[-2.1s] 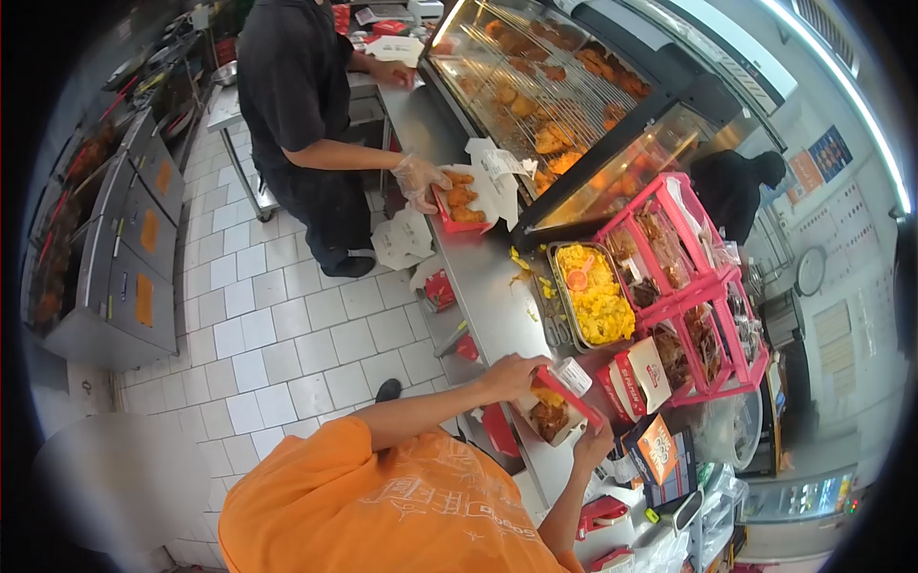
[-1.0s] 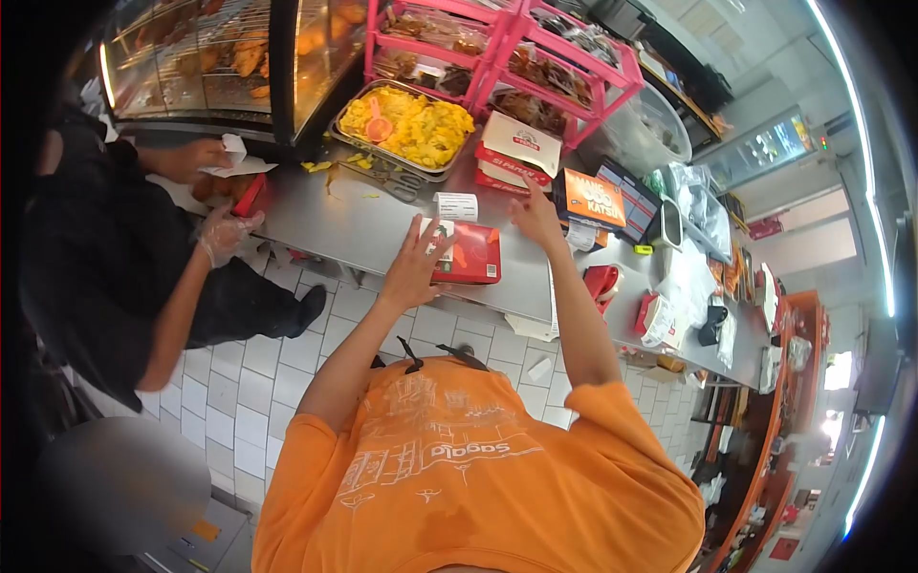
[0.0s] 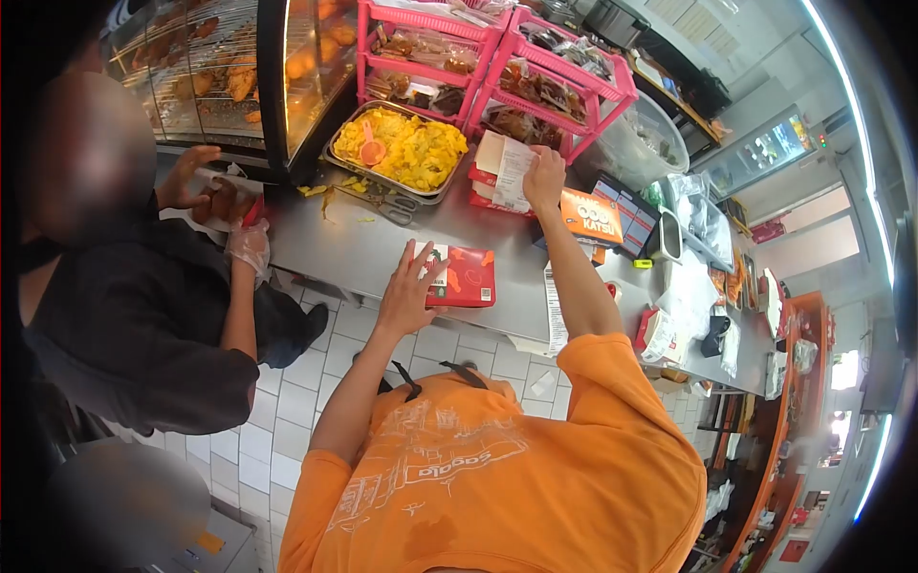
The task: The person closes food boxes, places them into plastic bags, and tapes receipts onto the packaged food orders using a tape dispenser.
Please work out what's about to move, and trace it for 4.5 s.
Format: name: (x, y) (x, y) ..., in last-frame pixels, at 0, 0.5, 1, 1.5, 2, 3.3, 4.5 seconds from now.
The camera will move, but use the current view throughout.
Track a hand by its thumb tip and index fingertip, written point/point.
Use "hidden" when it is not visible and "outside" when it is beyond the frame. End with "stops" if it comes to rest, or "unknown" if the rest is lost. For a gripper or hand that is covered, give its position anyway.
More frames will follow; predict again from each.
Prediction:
red food box: (458, 276) (461, 276) (461, 272) (461, 274) (463, 274) (469, 270) (478, 266)
long white receipt with black header: (554, 308) (554, 308) (554, 308) (554, 308) (554, 308) (554, 308) (459, 247)
left hand: (441, 309)/(448, 261) (462, 309)/(462, 267) (473, 307)/(468, 259) (470, 304)/(462, 262) (469, 308)/(466, 260) (466, 278)/(465, 250) (461, 269)/(454, 243)
right hand: (536, 158)/(536, 146) (492, 285)/(482, 257) (489, 304)/(478, 271) (526, 288)/(519, 287) (603, 331)/(606, 335) (489, 312)/(499, 310) (483, 280)/(484, 275)

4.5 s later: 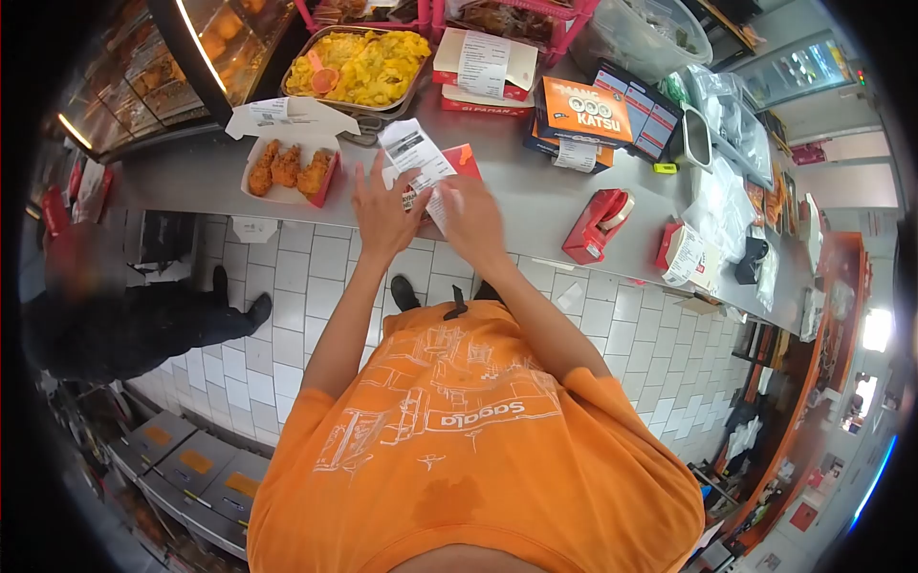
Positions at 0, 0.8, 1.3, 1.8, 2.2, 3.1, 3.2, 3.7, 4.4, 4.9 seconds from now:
red food box: (445, 179) (527, 201) stops
long white receipt with black header: (417, 162) (543, 203) stops
cream and red fried chicken box: (291, 169) (291, 169) (291, 169) (291, 169) (291, 169) (291, 169) (291, 169) (291, 169) (296, 170) (325, 185)
long white receipt with QR code: (267, 110) (267, 110) (249, 107) (404, 178) (408, 172) (412, 178) (410, 180) (426, 184) stops
left hand: (418, 187)/(406, 158) (376, 168)/(360, 156) (247, 109)/(237, 101) (386, 208)/(392, 184) (398, 208)/(402, 168) (401, 214)/(402, 166) (402, 213)/(400, 166) (412, 207)/(414, 164) (247, 189)/(244, 187) (275, 173)/(282, 166)
right hand: (441, 197)/(445, 190) (553, 209)/(563, 200) (367, 186)/(372, 185) (433, 159)/(451, 147) (416, 200)/(420, 187) (415, 202)/(412, 193) (424, 214)/(443, 198) (439, 230)/(455, 223) (329, 182)/(358, 162) (373, 150)/(382, 159)

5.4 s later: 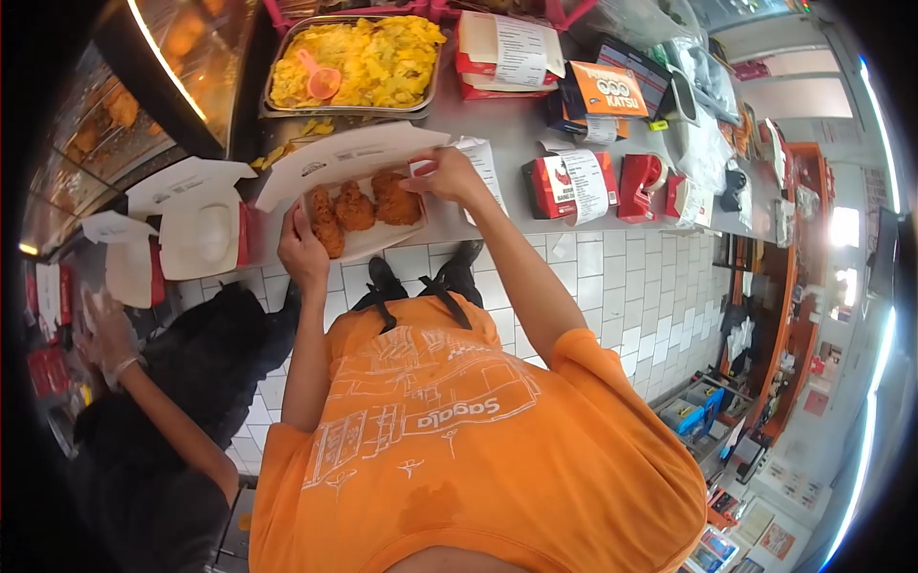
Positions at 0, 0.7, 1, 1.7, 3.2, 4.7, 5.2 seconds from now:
cream and red fried chicken box: (364, 209) (361, 222) (363, 230) (370, 216) (380, 190) (452, 184) (436, 184)
long white receipt with QR code: (482, 172) (482, 172) (482, 172) (482, 172) (482, 172) (450, 179) (465, 182)
left hand: (298, 210)/(294, 200) (309, 237)/(302, 198) (348, 270)/(314, 213) (363, 249)/(370, 206) (396, 225)/(382, 178) (436, 199)/(428, 153) (591, 248)/(596, 214)
right hand: (404, 188)/(413, 164) (417, 209)/(415, 176) (397, 267)/(407, 198) (406, 248)/(384, 211) (438, 247)/(432, 258) (452, 256)/(462, 205) (682, 303)/(687, 297)

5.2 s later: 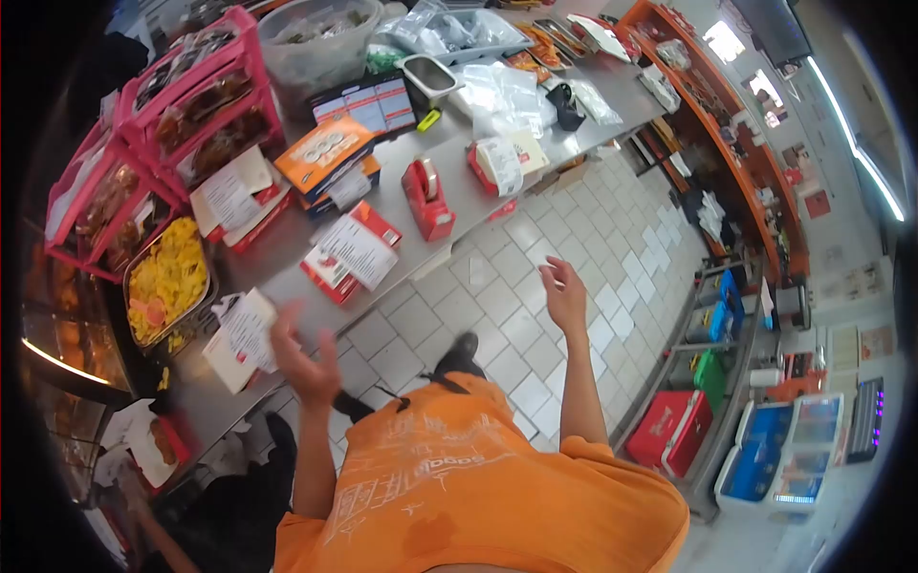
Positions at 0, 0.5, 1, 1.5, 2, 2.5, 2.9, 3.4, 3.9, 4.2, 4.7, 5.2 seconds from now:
long white receipt with black header: (501, 165) (501, 165) (501, 165) (501, 165) (501, 165) (501, 165) (538, 120) (571, 116) stops
clear plastic bag: hidden hidden (513, 95) (522, 71) (559, 72) (484, 61) (567, 125) (569, 126) (563, 140) (585, 112) (589, 114) (595, 143)
left hand: (325, 329)/(296, 304) (504, 278)/(501, 275) (542, 103)/(540, 78) (507, 48)/(501, 55) (563, 73)/(552, 69) (504, 60)/(491, 71) (563, 108)/(528, 99) (590, 118)/(584, 99) (581, 126)/(566, 104) (577, 102)/(569, 91) (588, 115)/(582, 117) (581, 149)/(574, 148)
right hand: (538, 273)/(545, 260) (531, 117)/(527, 112) (526, 85)/(527, 86) (573, 106)/(582, 97) (563, 64)/(560, 70) (539, 101)/(531, 102) (541, 109)/(523, 98) (577, 127)/(585, 121) (590, 102)/(601, 96) (609, 107)/(613, 104) (605, 116)/(599, 112) (621, 134)/(613, 134)

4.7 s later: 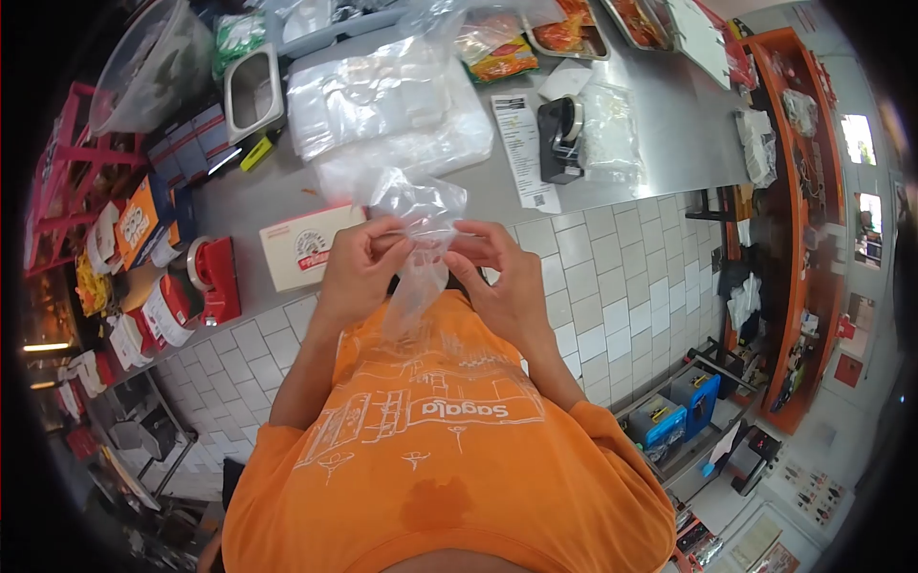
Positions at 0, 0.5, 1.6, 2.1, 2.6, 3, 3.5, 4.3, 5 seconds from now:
cream and red Si Paman box: (311, 245) (311, 245) (311, 245) (311, 245) (311, 245) (311, 245) (311, 245) (311, 245) (325, 264)
clear plastic bag: (417, 236) (383, 313) (476, 332) (465, 330) (504, 342) (475, 327) (378, 309) (240, 293) (217, 328)
left hand: (410, 241)/(416, 229) (359, 309)/(358, 297) (455, 347)/(463, 338) (383, 361)/(391, 350) (482, 356)/(467, 323) (449, 335)/(427, 308) (360, 350)/(330, 332) (193, 312)/(163, 309) (184, 325)/(171, 314)
right hand: (448, 257)/(461, 231) (456, 317)/(457, 295) (538, 312)/(537, 308) (528, 303)/(527, 290) (546, 328)/(540, 318) (526, 335)/(531, 328) (411, 327)/(427, 287) (341, 265)/(319, 197) (304, 274)/(290, 225)

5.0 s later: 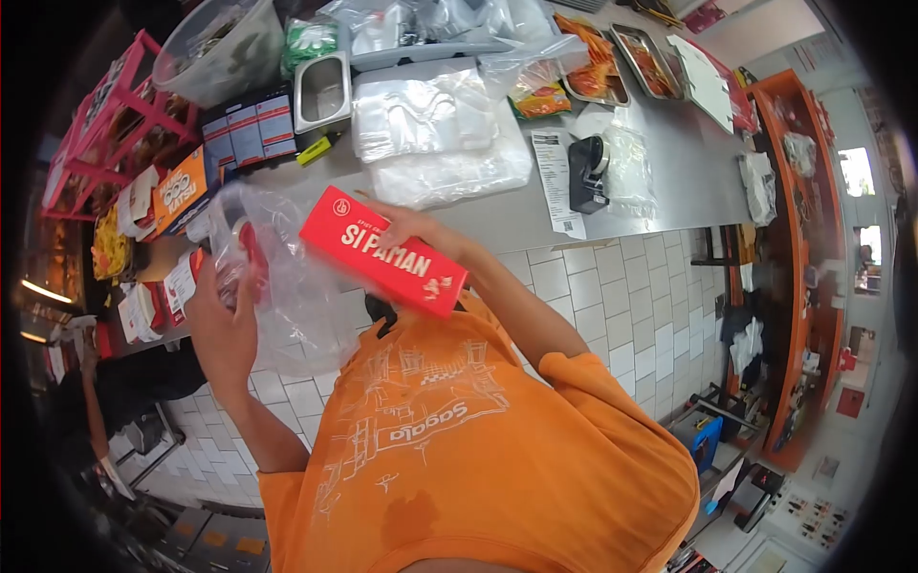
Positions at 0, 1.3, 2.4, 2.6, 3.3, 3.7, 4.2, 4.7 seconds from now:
cream and red Si Paman box: (383, 251) (333, 232) (438, 236) (451, 210) (438, 209) (440, 215) (459, 221) (454, 236)
clear plastic bag: (275, 279) (243, 260) (433, 198) (453, 205) (425, 213) (419, 223) (396, 239) (440, 228)
left hand: (242, 267)/(228, 257) (294, 296)/(314, 295) (356, 225)/(356, 223) (376, 254)/(389, 243) (358, 293)/(360, 282) (352, 270)/(341, 250) (337, 214)/(327, 204) (415, 243)/(375, 219)
right hand: (374, 245)/(358, 207) (346, 191)/(323, 200) (479, 235)/(493, 224) (438, 79)/(434, 98) (388, 29)/(387, 25) outside (399, 276)/(387, 259) (495, 242)/(501, 176)

